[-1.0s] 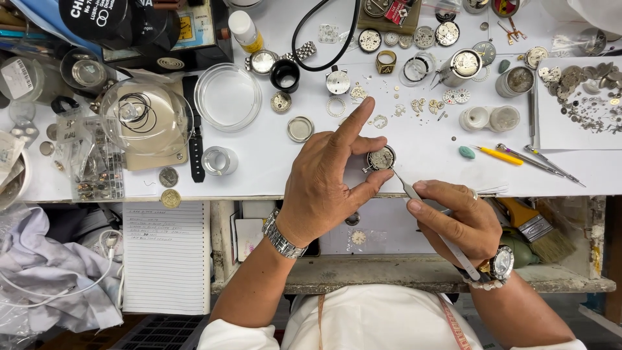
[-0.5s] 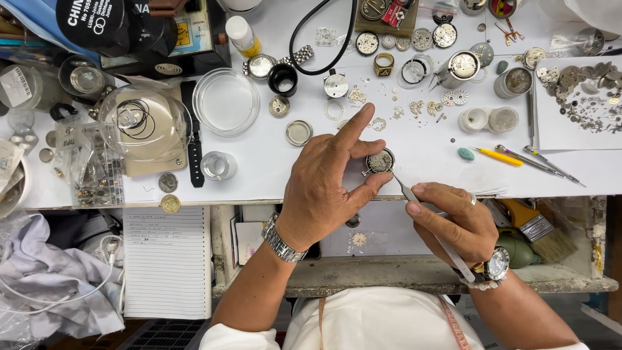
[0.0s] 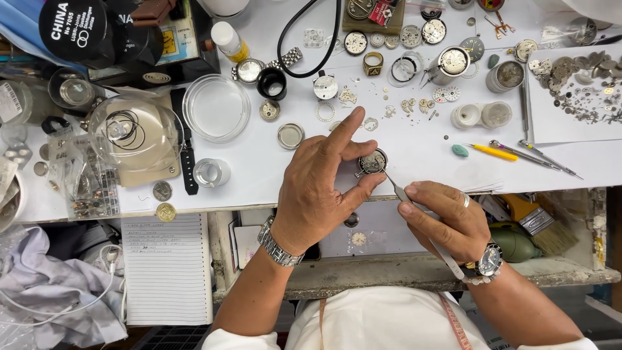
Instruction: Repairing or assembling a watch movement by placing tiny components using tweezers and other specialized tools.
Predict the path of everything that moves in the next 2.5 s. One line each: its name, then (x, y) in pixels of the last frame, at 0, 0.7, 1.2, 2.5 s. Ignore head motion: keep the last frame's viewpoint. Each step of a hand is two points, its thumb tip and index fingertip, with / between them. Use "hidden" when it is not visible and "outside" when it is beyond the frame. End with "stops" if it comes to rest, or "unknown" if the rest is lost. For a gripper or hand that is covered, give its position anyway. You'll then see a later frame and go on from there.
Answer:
metal tweezers: (426, 226) (426, 226) (426, 224) (532, 318)
left hand: (385, 174)/(357, 118) (386, 176)/(349, 114) (386, 181)/(345, 113) outside
right hand: (410, 205)/(407, 206) (413, 204)/(408, 206) (415, 204)/(411, 206) (465, 304)/(512, 349)

